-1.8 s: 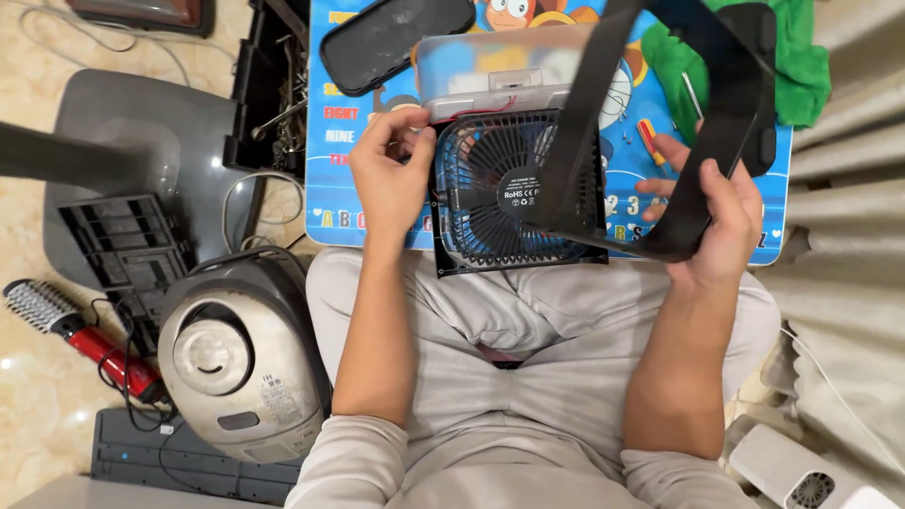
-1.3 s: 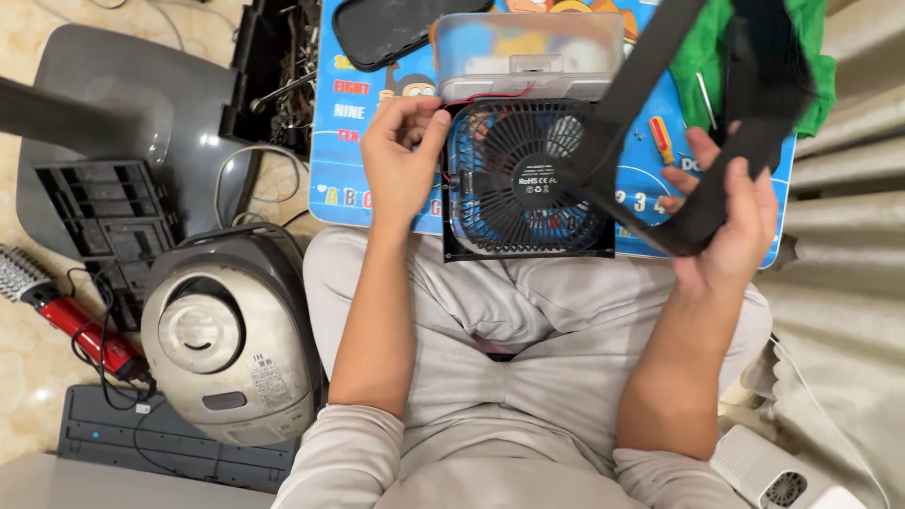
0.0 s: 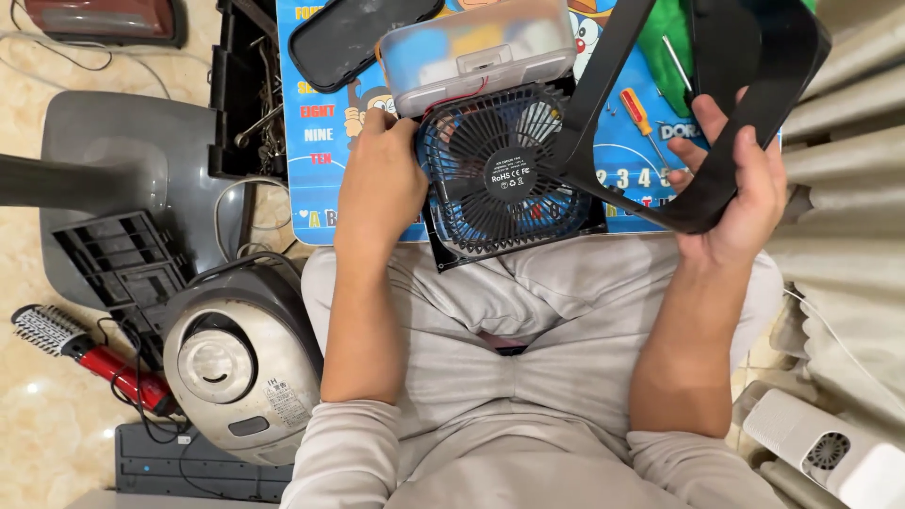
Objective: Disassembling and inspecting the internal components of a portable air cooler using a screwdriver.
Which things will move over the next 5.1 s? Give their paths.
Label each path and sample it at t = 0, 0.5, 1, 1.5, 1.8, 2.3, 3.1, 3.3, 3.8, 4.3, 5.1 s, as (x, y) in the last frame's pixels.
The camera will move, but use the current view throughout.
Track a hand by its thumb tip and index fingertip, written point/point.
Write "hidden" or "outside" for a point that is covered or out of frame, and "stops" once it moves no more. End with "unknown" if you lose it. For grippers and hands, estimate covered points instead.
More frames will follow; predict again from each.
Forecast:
black square plastic cover frame: (686, 92) (687, 94) (688, 96) (691, 98) (691, 97) (673, 125) (533, 182) (518, 207) (512, 165) (500, 156) (502, 157)
left hand: (411, 153)/(418, 133) (407, 155)/(415, 134) (407, 158)/(416, 136) (405, 158)/(411, 129) (395, 150)/(398, 123) (495, 237)/(462, 171) (389, 152)/(390, 101) (409, 149)/(407, 91) (394, 133)/(392, 111) stops
right hand: (752, 135)/(748, 96) (749, 137)/(746, 98) (751, 136)/(745, 97) (753, 138)/(746, 99) (754, 139)/(749, 101) (732, 189)/(787, 128) (686, 284)/(688, 177) (664, 245)/(653, 189) (625, 147)/(614, 129) (606, 140)/(593, 139) (602, 143)/(593, 133)

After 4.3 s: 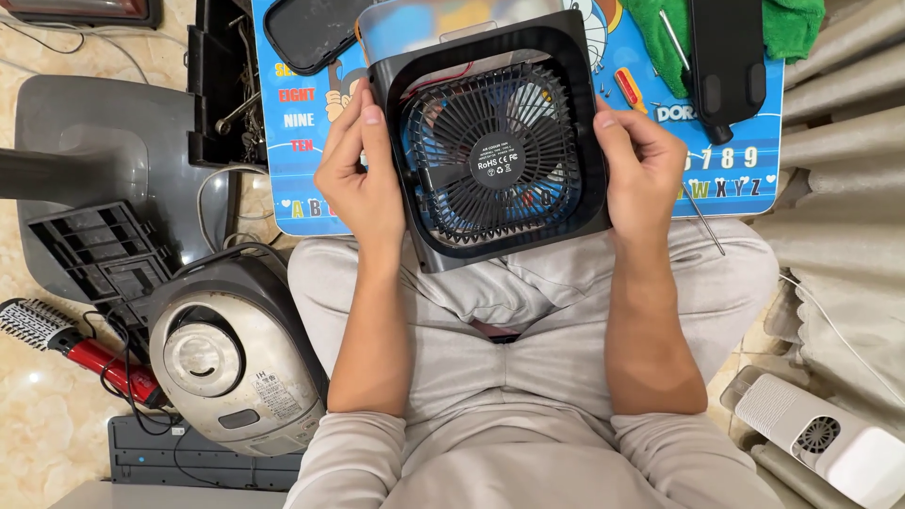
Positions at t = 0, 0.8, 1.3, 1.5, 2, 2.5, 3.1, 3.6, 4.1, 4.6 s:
left hand: (377, 115)/(376, 93) (382, 119)/(376, 95) (383, 111)/(370, 73) (379, 107)/(370, 74) (380, 100)/(368, 78) (382, 104)/(370, 84) (391, 97)/(375, 83) (390, 92)/(372, 78) (387, 86)/(379, 93) (385, 81)/(379, 88)
right hand: (602, 121)/(588, 120) (598, 124)/(588, 114) (603, 120)/(588, 119) (606, 114)/(592, 123) (604, 102)/(595, 121) (596, 98)/(589, 121) (592, 98)/(586, 123) (591, 98)/(587, 122) (568, 30)/(563, 27) (563, 30)/(561, 23)

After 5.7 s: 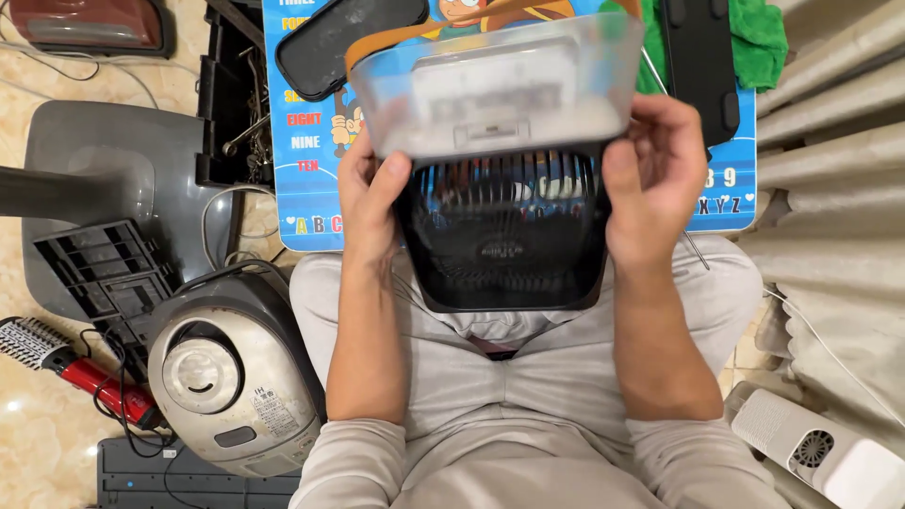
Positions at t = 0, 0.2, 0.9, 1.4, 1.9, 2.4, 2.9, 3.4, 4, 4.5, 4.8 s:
black square plastic cover frame: (506, 219) (504, 237) (512, 243) (508, 280) (503, 260) (475, 157) (483, 146) (509, 155) (591, 141) (569, 128) (477, 171)
portable air cooler body with fan and clear tank: (499, 167) (514, 193) (512, 204) (485, 230) (489, 211) (415, 141) (423, 135) (471, 123) (620, 120) (576, 106) (448, 126)
left hand: (402, 162)/(404, 113) (425, 200)/(412, 122) (431, 213)/(415, 140) (367, 197)/(404, 131) (365, 187)/(394, 128) (290, 171)/(334, 123) (294, 168)/(343, 135) (367, 196)/(374, 111) (604, 257)/(497, 171) (445, 235)/(402, 125) (355, 204)/(330, 126)
right hand: (614, 148)/(635, 102) (587, 210)/(622, 118) (568, 213)/(610, 116) (521, 314)/(645, 156) (538, 258)/(582, 170) (484, 321)/(567, 179) (506, 281)/(558, 187) (615, 197)/(614, 155) (657, 182)/(621, 131) (630, 211)/(588, 148) (602, 232)/(563, 160)

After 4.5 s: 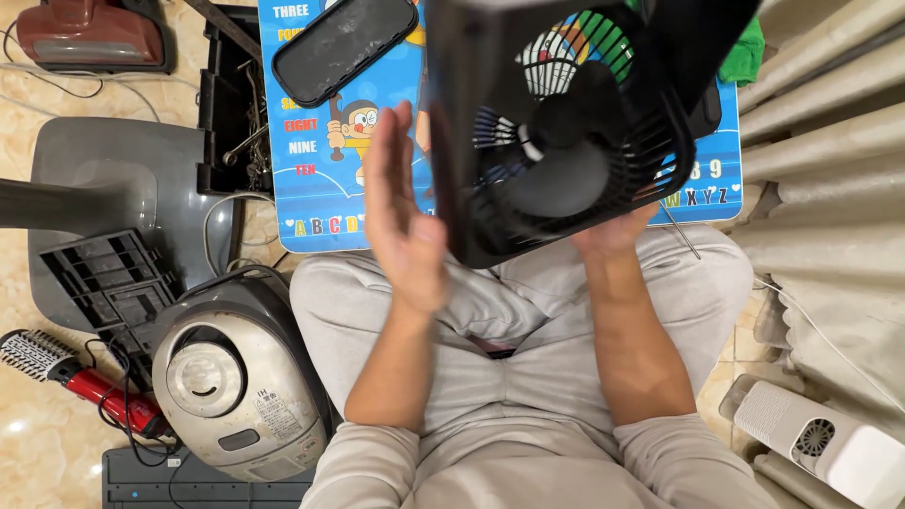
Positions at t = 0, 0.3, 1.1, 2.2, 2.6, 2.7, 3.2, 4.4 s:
black square plastic cover frame: (559, 120) (469, 163) (448, 159) (397, 170) (390, 192) (394, 203) (397, 201) (378, 188)
portable air cooler body with fan and clear tank: (566, 99) (440, 121) (428, 123) (388, 139) (383, 164) (389, 173) (395, 173) (399, 162)
long screwdriver with orange and red handle: (667, 215) (667, 215) (667, 215) (667, 215) (667, 215) (667, 215) (667, 215) (676, 169)
left hand: (435, 219)/(393, 118) (350, 196)/(326, 124) (310, 187)/(333, 104) (301, 150)/(319, 134) (303, 163)/(316, 163) (314, 163)/(323, 163) (323, 160)/(308, 151) (456, 238)/(462, 240)
right hand: (622, 199)/(579, 140) (594, 220)/(555, 153) (544, 246)/(551, 125) (480, 264)/(503, 145) (466, 275)/(478, 190) (471, 282)/(481, 198) (541, 207)/(553, 167) (622, 142)/(623, 135)

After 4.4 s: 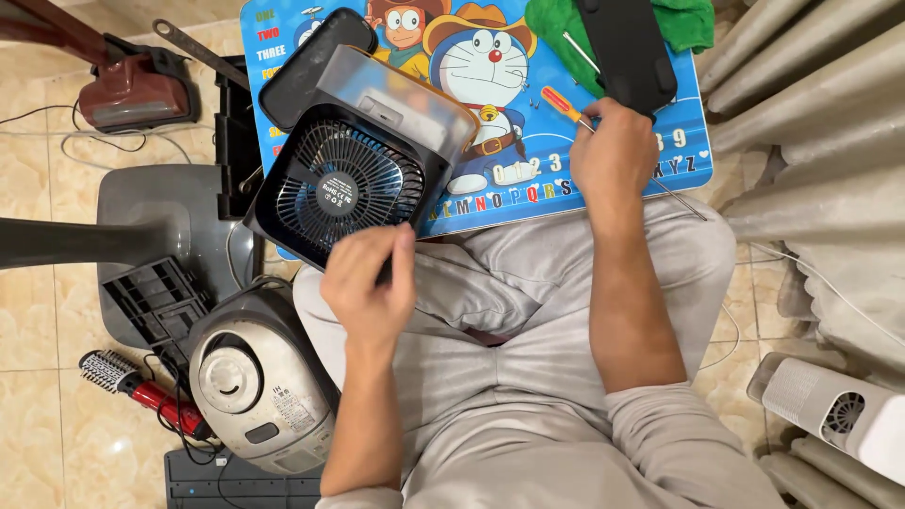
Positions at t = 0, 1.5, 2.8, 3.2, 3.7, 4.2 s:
long screwdriver with orange and red handle: (601, 139) (594, 123) (508, 231) (498, 232) (645, 157) (624, 171)
small metal screw: hidden hidden (475, 250) (454, 243) (441, 236) (444, 238)
left hand: (404, 229)/(409, 230) (528, 260)/(529, 260) (479, 253)/(466, 251) (454, 249)/(448, 242) (442, 250)/(407, 234) (445, 246)/(415, 228)
right hand: (589, 125)/(591, 118) (589, 122)/(588, 107) (481, 251)/(479, 240) (471, 237)/(469, 220) (541, 185)/(522, 152) (541, 187)/(542, 142)

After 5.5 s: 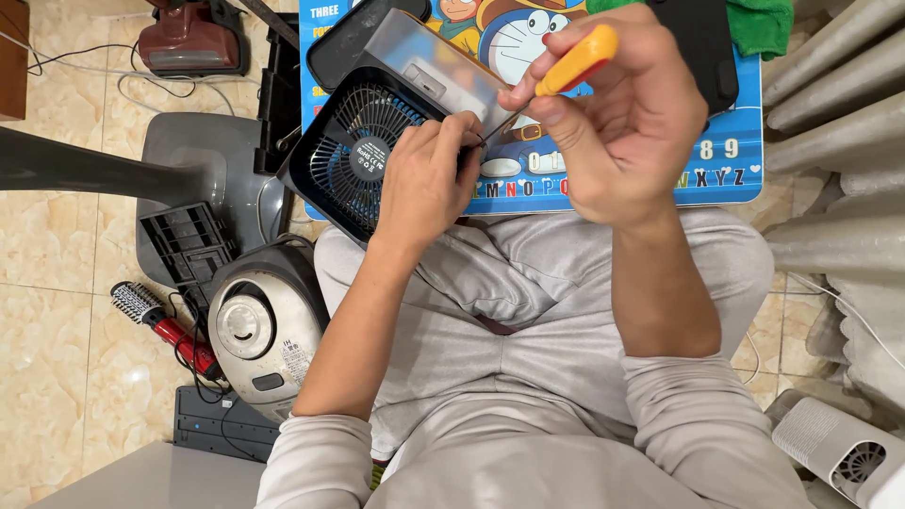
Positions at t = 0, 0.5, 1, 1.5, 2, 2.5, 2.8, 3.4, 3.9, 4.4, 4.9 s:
black square plastic cover frame: (379, 156) (379, 156) (379, 156) (379, 156) (379, 156) (379, 156) (379, 156) (378, 157) (394, 151) (401, 154) (405, 151)
portable air cooler body with fan and clear tank: (399, 133) (399, 133) (399, 133) (399, 133) (399, 133) (399, 133) (399, 133) (391, 131) (414, 128) (424, 134) (427, 132)
long screwdriver with orange and red handle: (537, 93) (526, 94) (518, 96) (495, 97) (484, 92) (448, 82) (472, 82) (457, 93) (498, 110) (525, 100) (507, 98)
left hand: (474, 150)/(475, 123) (469, 155)/(474, 119) (470, 153)/(471, 119) (467, 156)/(469, 116) (478, 151)/(472, 117) (472, 147)/(467, 125) (479, 150)/(476, 127) (477, 159)/(463, 92) (500, 173)/(490, 95) (512, 176)/(505, 100) (516, 177)/(507, 101)
right hand: (531, 97)/(569, 42) (518, 97)/(550, 46) (506, 94)/(535, 41) (483, 100)/(506, 56) (471, 92)/(492, 43) (444, 76)/(417, 24) (455, 56)/(478, 25) (457, 80)/(467, 52) (490, 102)/(505, 72) (533, 94)/(574, 39) (491, 97)/(538, 67)

